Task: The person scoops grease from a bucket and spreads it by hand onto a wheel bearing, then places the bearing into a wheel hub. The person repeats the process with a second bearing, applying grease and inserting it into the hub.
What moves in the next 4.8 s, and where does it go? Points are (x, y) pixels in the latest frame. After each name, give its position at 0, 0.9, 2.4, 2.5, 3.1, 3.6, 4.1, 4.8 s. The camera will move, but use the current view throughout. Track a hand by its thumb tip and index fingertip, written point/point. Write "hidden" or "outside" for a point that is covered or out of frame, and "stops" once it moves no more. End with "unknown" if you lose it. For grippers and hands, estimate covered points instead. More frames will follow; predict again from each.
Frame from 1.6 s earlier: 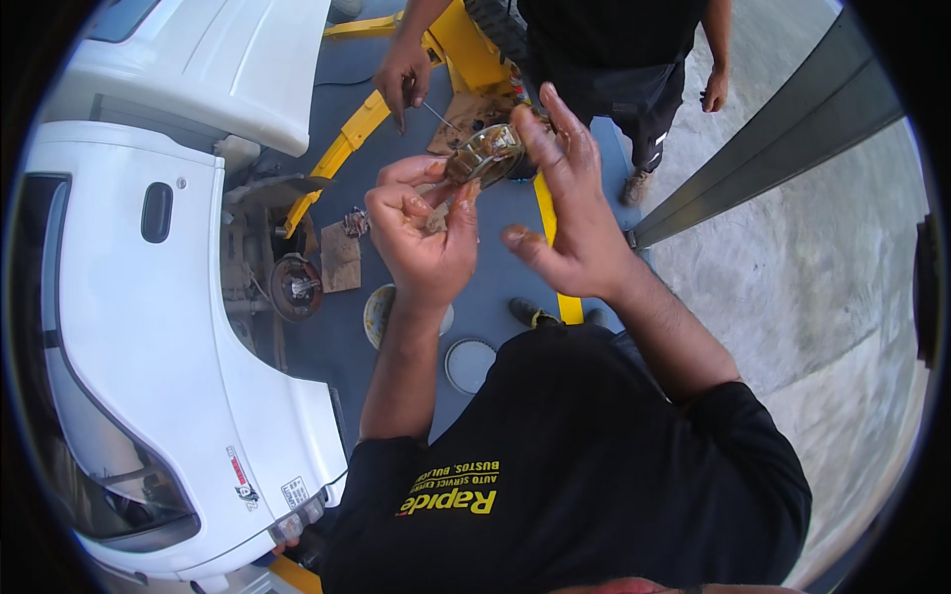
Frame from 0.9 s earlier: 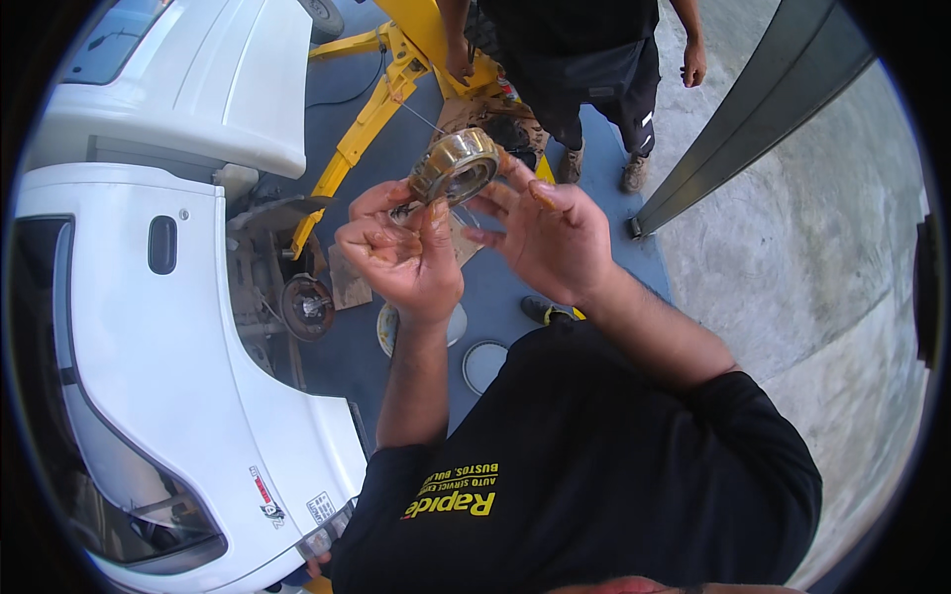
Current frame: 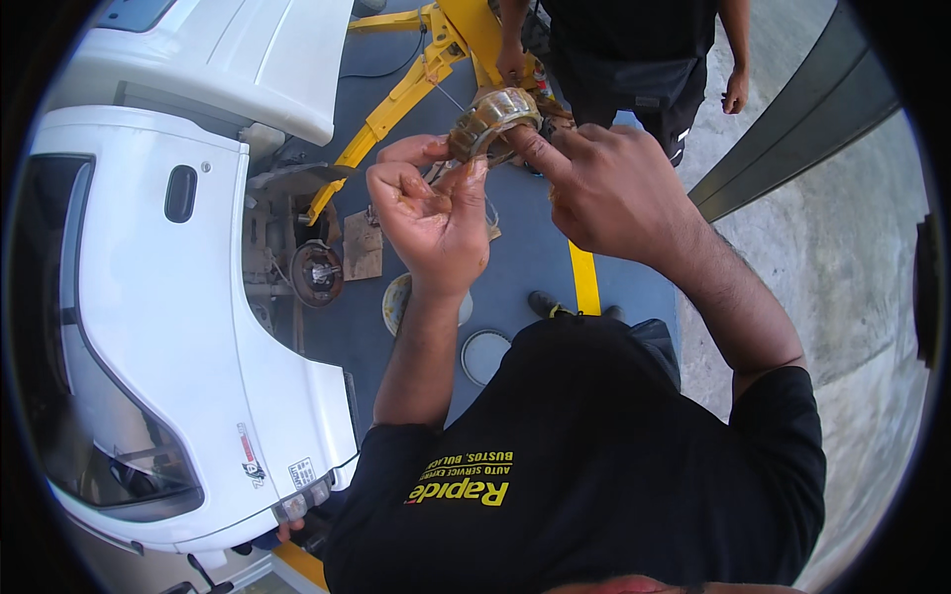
greased metal roller bearing: (493, 126) (525, 131) (508, 133) (510, 137) (486, 144) (418, 146) (330, 177) (322, 187)
left hand: (483, 164)/(427, 180) (510, 167)/(458, 183) (486, 172)/(431, 189) (493, 176)/(437, 193) (481, 170)/(442, 183) (416, 173)/(376, 186) (344, 207)/(315, 224) (329, 223)/(283, 189)
right hand: (566, 190)/(513, 120) (547, 269)/(508, 160) (528, 228)/(562, 103) (515, 228)/(559, 94) (502, 204)/(516, 86) (471, 144)/(459, 110) (363, 137)/(334, 162) (318, 149)/(310, 181)

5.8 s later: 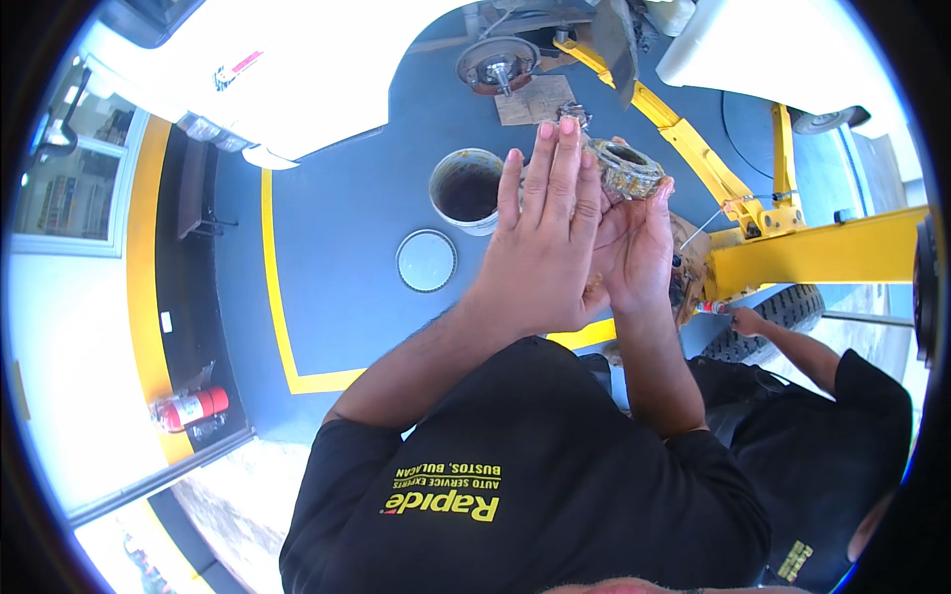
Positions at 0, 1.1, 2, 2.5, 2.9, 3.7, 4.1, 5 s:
greased metal roller bearing: (624, 168) (467, 254) (435, 285) (427, 258) (412, 229) (406, 183) (461, 209) (572, 352)
left hand: (597, 263)/(595, 158) (472, 262)/(462, 256) (434, 287)/(439, 289) (425, 260)/(431, 263) (400, 231)/(417, 233) (372, 161)/(420, 182) (423, 180)/(472, 211) (545, 300)/(580, 346)
right hand: (672, 182)/(620, 147) (479, 233)/(471, 258) (520, 203)/(515, 204) (496, 237)/(487, 224) (455, 223)/(432, 205) (462, 184)/(433, 172) (526, 241)/(522, 200) (569, 389)/(598, 336)

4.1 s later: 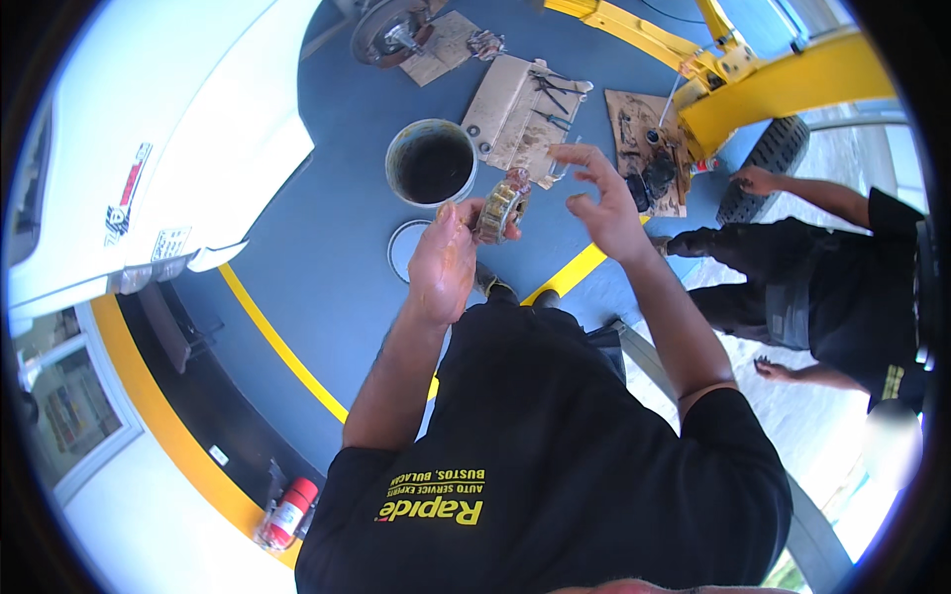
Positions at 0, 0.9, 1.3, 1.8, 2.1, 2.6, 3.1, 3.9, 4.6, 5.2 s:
greased metal roller bearing: (499, 211) (686, 308) (688, 273) (709, 266) (716, 280) (727, 279) (721, 301) (726, 274) (745, 296) (739, 301)
left hand: (435, 200)/(507, 204) (658, 277)/(687, 297) (685, 270)/(688, 269) (705, 285)/(711, 270) (709, 300)/(713, 281) (718, 305)/(722, 279) (711, 328)/(723, 295) (723, 297)/(723, 260) (738, 257)/(746, 277) (729, 252)/(746, 271)
right hand: (572, 206)/(546, 162) (685, 337)/(703, 280) (695, 291)/(683, 243) (709, 318)/(738, 262) (728, 326)/(750, 269) (722, 331)/(753, 279) (734, 339)/(761, 288) (729, 318)/(718, 268) (679, 347)/(711, 308) (718, 355)/(746, 306)

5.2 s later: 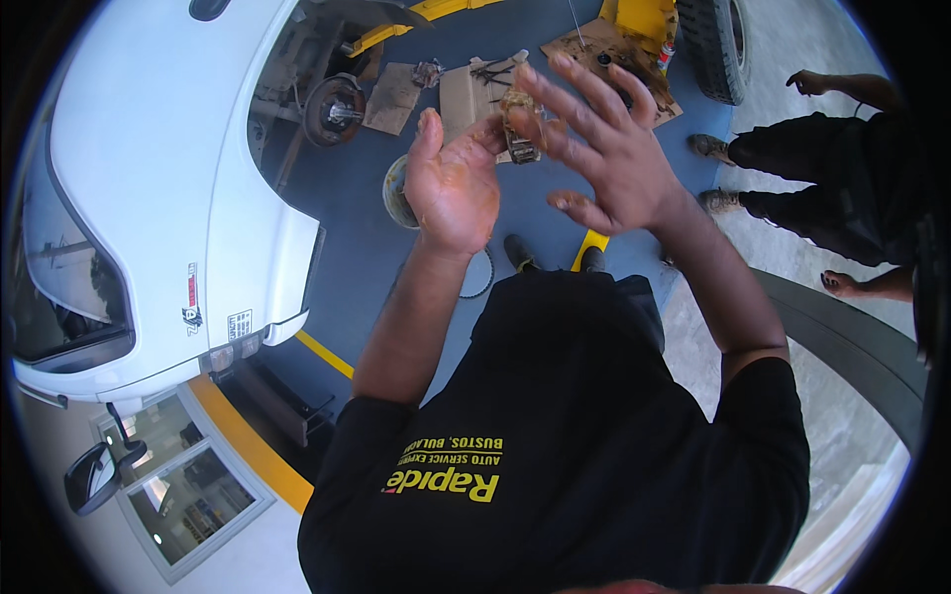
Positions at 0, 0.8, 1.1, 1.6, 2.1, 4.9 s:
greased metal roller bearing: (522, 131) (554, 138) (580, 129) (600, 120) (625, 143) (823, 497)
left hand: (406, 114)/(516, 100) (452, 100)/(568, 110) (474, 82)/(586, 101) (517, 73)/(602, 100) (586, 97)/(639, 112) (842, 484)/(831, 490)
right hand: (552, 197)/(514, 128) (586, 191)/(552, 114) (596, 223)/(570, 165) (595, 225)/(625, 150) (677, 276)/(690, 197) (802, 501)/(805, 479)

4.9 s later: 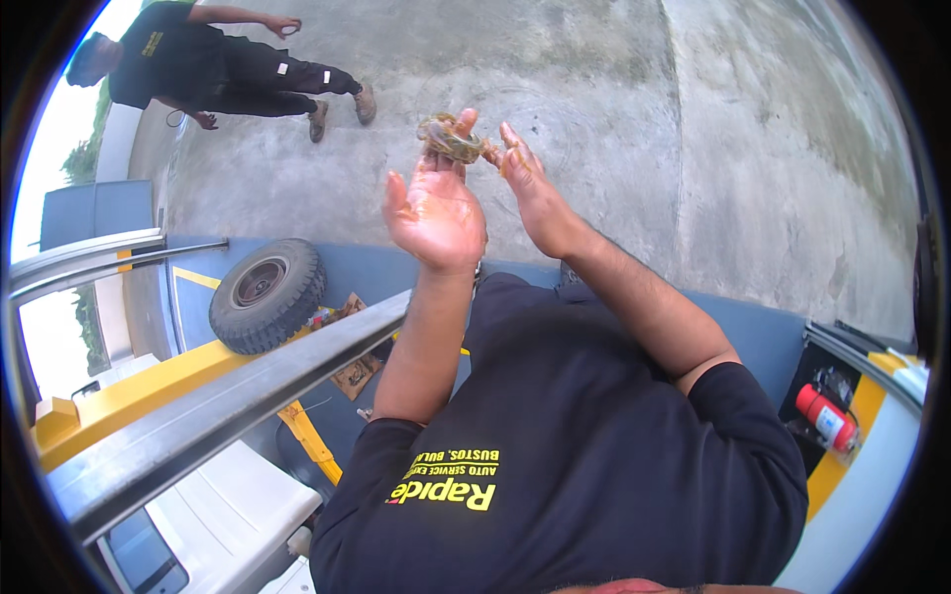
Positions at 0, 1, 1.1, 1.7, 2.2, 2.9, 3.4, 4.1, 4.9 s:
greased metal roller bearing: (450, 140) (241, 122) (238, 127) (203, 220) (219, 246) (221, 256) (238, 269) (261, 285) (262, 286)
left hand: (382, 171)/(439, 116) (235, 139)/(242, 119) (231, 144)/(237, 125) (203, 220)/(211, 213) (215, 241)/(228, 243) (220, 255)/(229, 257) (233, 295)/(243, 293) (252, 319)/(262, 313) (251, 319)/(262, 314)
right hand: (505, 151)/(498, 132) (252, 109)/(248, 110) (247, 111)/(243, 112) (214, 203)/(221, 202) (217, 249)/(226, 243) (225, 258)/(231, 256) (237, 264)/(246, 266) (264, 286)/(266, 287) (265, 288)/(268, 289)

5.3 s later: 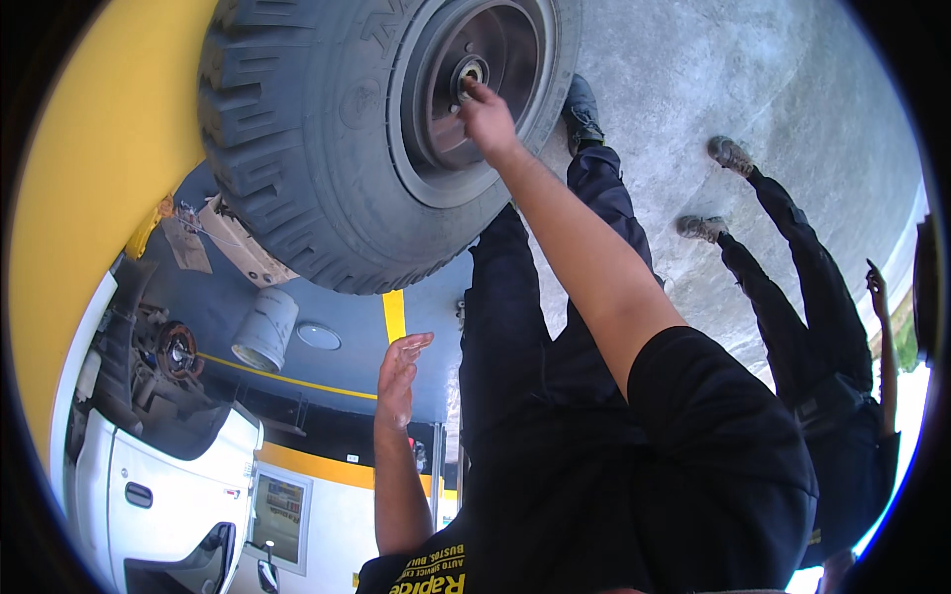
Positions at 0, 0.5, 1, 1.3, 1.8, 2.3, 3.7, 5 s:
left hand: (414, 364)/(421, 335) (418, 360)/(424, 330) (422, 354)/(425, 328) (420, 357)/(420, 330) (413, 354)/(412, 330) (407, 365)/(407, 356) (327, 397)/(334, 394) (305, 414)/(306, 410)
right hand: (459, 110)/(463, 80) (469, 109)/(483, 76) (465, 112)/(469, 76) (471, 91)/(478, 64) (462, 88)/(476, 68) (553, 173)/(557, 153) (341, 394)/(337, 376) (458, 367)/(465, 353)

